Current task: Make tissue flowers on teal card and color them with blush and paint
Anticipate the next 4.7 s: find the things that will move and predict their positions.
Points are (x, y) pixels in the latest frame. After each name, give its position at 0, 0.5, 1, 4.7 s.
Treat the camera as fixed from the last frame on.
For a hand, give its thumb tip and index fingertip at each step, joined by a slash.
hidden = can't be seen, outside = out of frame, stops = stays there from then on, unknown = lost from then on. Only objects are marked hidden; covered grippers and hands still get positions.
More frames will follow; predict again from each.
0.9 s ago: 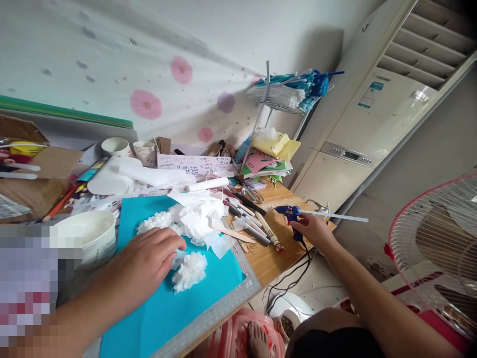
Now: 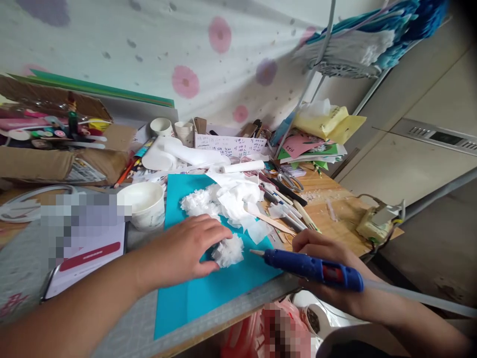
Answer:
blue hot glue gun: (317, 270) (306, 235) (295, 225) hidden
left hand: (213, 264)/(231, 242) (196, 237)/(202, 246) (184, 224)/(189, 229) (222, 312)/(223, 308)
right hand: (300, 275)/(301, 279) (293, 250)/(282, 238) (282, 242)/(276, 235) unknown

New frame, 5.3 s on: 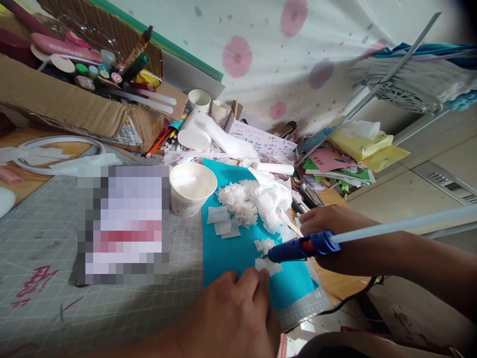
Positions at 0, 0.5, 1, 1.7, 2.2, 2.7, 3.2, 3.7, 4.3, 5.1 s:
blue hot glue gun: (304, 247) (307, 239) (322, 223) (326, 251) (366, 241) (416, 228) (366, 224) (346, 239) stops
wooden craft stick: (289, 223) (289, 223) (289, 223) (289, 223) (289, 223) (289, 223) (289, 223) (289, 223) (286, 226) (329, 203)
left hand: (266, 313)/(260, 311) (267, 313)/(260, 313) (266, 319)/(259, 328) (264, 322)/(277, 304) unknown
right hand: (320, 248)/(327, 252) (328, 243)/(329, 247) (323, 236)/(330, 237) (313, 268)/(317, 265) unknown

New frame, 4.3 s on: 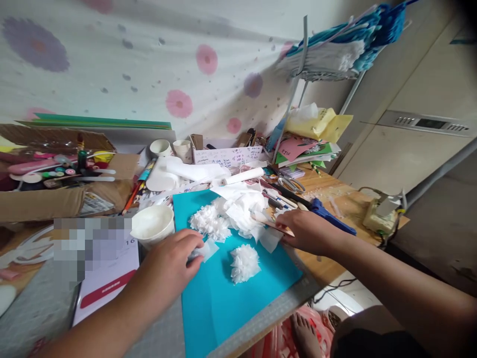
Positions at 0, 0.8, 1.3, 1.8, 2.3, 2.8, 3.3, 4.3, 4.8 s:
wooden craft stick: (274, 226) (287, 190) (251, 201) (239, 213) (235, 221) (235, 221) (234, 225) stops
small white tissue square: hidden (212, 252) (210, 251) (230, 252) (232, 254) hidden hidden hidden hidden
small white tissue square: hidden hidden hidden hidden hidden hidden (213, 253) (225, 257) (232, 258)
left hand: (199, 249)/(203, 250) (204, 263)/(200, 266) (202, 246)/(205, 257) (222, 260)/(227, 271) (220, 260)/(228, 263) (211, 262)/(215, 272) (207, 261)/(208, 256) (219, 269)/(222, 277) (228, 259)/(230, 266)
right hand: (285, 237)/(280, 233) (279, 202)/(278, 204) (240, 211)/(241, 218) (234, 220)/(235, 230) (232, 230)/(233, 240) (236, 227)/(243, 234) (226, 235)/(227, 244) (226, 234)/(226, 246) (229, 236)/(234, 249)

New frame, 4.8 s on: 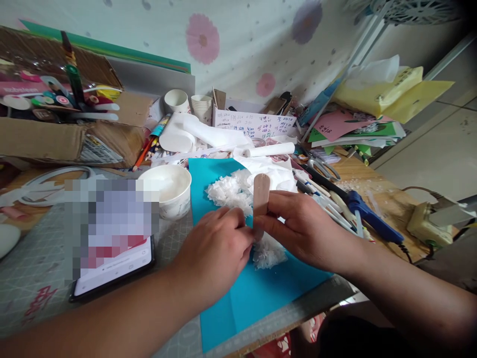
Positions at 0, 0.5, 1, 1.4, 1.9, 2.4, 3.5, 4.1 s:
wooden craft stick: (260, 206) (280, 195) (272, 199) (275, 198) (275, 190) (269, 196) (259, 213) (286, 219)
small white tissue square: hidden (242, 232) (242, 232) (241, 236) (238, 234) (242, 243) (254, 251) (255, 251)
left hand: (247, 239)/(248, 247) (231, 235)/(240, 228) (226, 232)/(228, 242) (237, 248)/(236, 240) (235, 242)/(233, 233) (229, 234)/(230, 238) (248, 241)/(251, 245) (250, 240)/(248, 244)
right hand: (257, 217)/(261, 233) (269, 209)/(267, 220) (265, 207)/(262, 217) (265, 211)/(261, 220) (264, 201)/(258, 207) (259, 200)/(261, 209) (257, 222)/(260, 237) (275, 232)/(270, 241)

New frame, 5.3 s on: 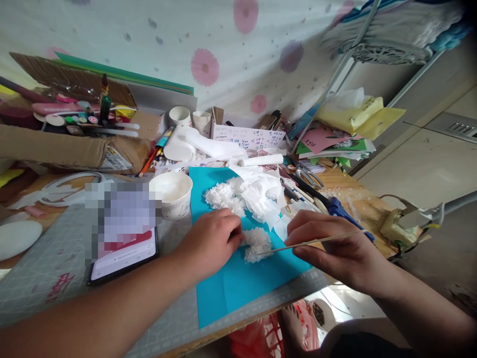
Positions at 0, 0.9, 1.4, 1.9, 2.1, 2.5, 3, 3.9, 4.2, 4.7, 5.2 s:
wooden craft stick: (294, 246) (347, 197) (270, 209) (257, 224) (249, 232) (282, 215) (264, 226) (270, 222) (282, 215) (284, 215) (272, 221)
left hand: (239, 234)/(236, 240) (235, 209)/(235, 218) (234, 244)/(237, 252) (233, 239)/(239, 241) (236, 239)/(242, 239) (239, 239)/(244, 241) (241, 240)/(249, 240) (234, 242)/(244, 242) (238, 251)/(247, 251) (235, 244)/(243, 252) (234, 243)/(242, 252)
right hand: (295, 250)/(285, 252) (321, 206)/(316, 215) (262, 218)/(259, 227) (251, 234)/(248, 243) (246, 241)/(244, 246) (269, 227)/(263, 234) (259, 234)/(252, 239) (262, 233)/(256, 240) (272, 226)/(268, 235) (273, 226)/(270, 235) (264, 233)/(260, 242)

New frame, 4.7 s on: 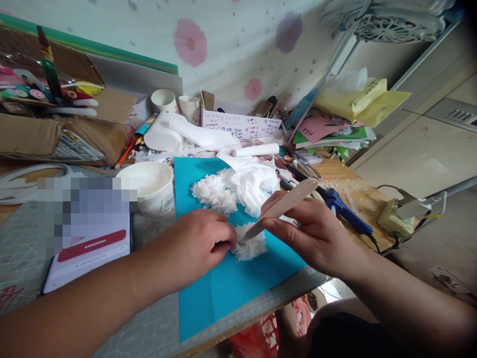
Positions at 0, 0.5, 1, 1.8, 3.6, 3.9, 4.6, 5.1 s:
wooden craft stick: (279, 209) (265, 217) (282, 216) (315, 169) hidden (270, 175) (308, 164) (288, 194)
small white tissue square: hidden hidden hidden hidden (267, 208) (268, 207) (256, 229) (250, 238)
left hand: (224, 242)/(234, 251) (224, 241)/(233, 251) (228, 254)/(243, 259) (227, 229)/(230, 243) (228, 226)/(229, 239) (229, 228)/(230, 241) (241, 224)/(241, 229) (239, 235)/(232, 248)
right hand: (266, 222)/(262, 232) (256, 231)/(251, 240) (273, 229)/(265, 238) (297, 177)/(292, 181) unknown

